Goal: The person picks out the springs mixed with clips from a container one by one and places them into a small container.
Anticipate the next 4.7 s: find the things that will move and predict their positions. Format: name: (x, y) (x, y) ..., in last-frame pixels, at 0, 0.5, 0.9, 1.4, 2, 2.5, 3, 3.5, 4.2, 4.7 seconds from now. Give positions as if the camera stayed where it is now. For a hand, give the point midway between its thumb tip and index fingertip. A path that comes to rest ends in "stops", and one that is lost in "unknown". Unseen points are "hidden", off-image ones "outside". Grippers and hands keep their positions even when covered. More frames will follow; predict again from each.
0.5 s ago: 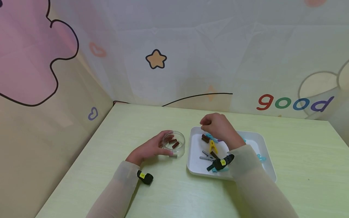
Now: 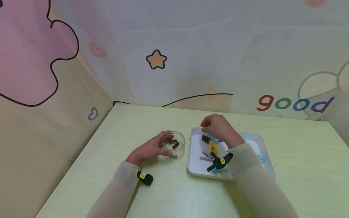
small brown coil spring: (206, 138) (206, 138) (206, 138) (206, 138) (206, 138) (204, 139) (202, 138) (201, 137) stops
right hand: (202, 127) (201, 129) (202, 131) (202, 133) (202, 133) (202, 135) stops

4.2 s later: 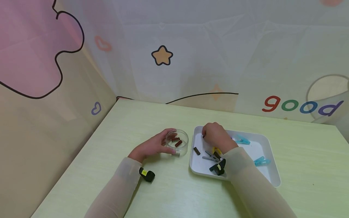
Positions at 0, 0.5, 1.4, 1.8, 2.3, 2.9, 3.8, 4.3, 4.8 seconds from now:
small brown coil spring: (204, 136) (203, 135) (202, 131) (200, 130) (198, 129) (196, 130) (191, 132) (189, 133) (187, 135)
right hand: (203, 134) (203, 133) (201, 131) (199, 130) (197, 130) (195, 129) (190, 132) (188, 134) (185, 135)

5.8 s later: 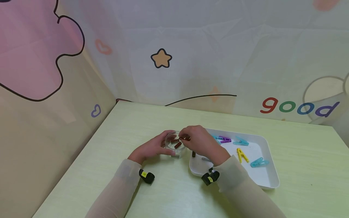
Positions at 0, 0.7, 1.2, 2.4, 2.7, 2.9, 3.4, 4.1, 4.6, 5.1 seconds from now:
right hand: (182, 137) (181, 138) (182, 137) (184, 137) (185, 138) (186, 138) (189, 139) (192, 141) (193, 142) (195, 143)

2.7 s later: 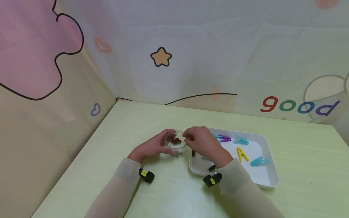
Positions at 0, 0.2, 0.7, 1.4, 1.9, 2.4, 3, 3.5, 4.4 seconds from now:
right hand: (185, 137) (186, 137) (189, 138) (192, 140) (193, 141) (195, 142) (194, 144) (194, 145) (194, 148)

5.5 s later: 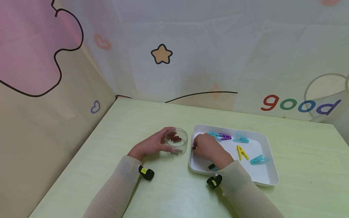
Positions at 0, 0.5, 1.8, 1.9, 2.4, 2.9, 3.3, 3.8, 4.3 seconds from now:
small dark brown coil spring: (195, 148) (194, 148) (197, 144) (197, 144) (197, 143) (196, 141) (196, 141) (194, 140) (193, 139)
right hand: (195, 148) (195, 147) (195, 142) (195, 142) (195, 141) (194, 140) (194, 139) (193, 138) (191, 137)

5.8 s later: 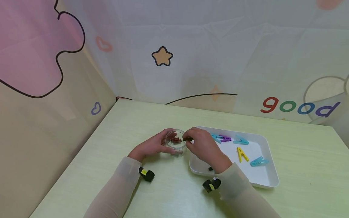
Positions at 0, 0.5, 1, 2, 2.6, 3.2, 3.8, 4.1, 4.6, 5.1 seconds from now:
small dark brown coil spring: (187, 139) (186, 139) (184, 140) (182, 141) (180, 143) stops

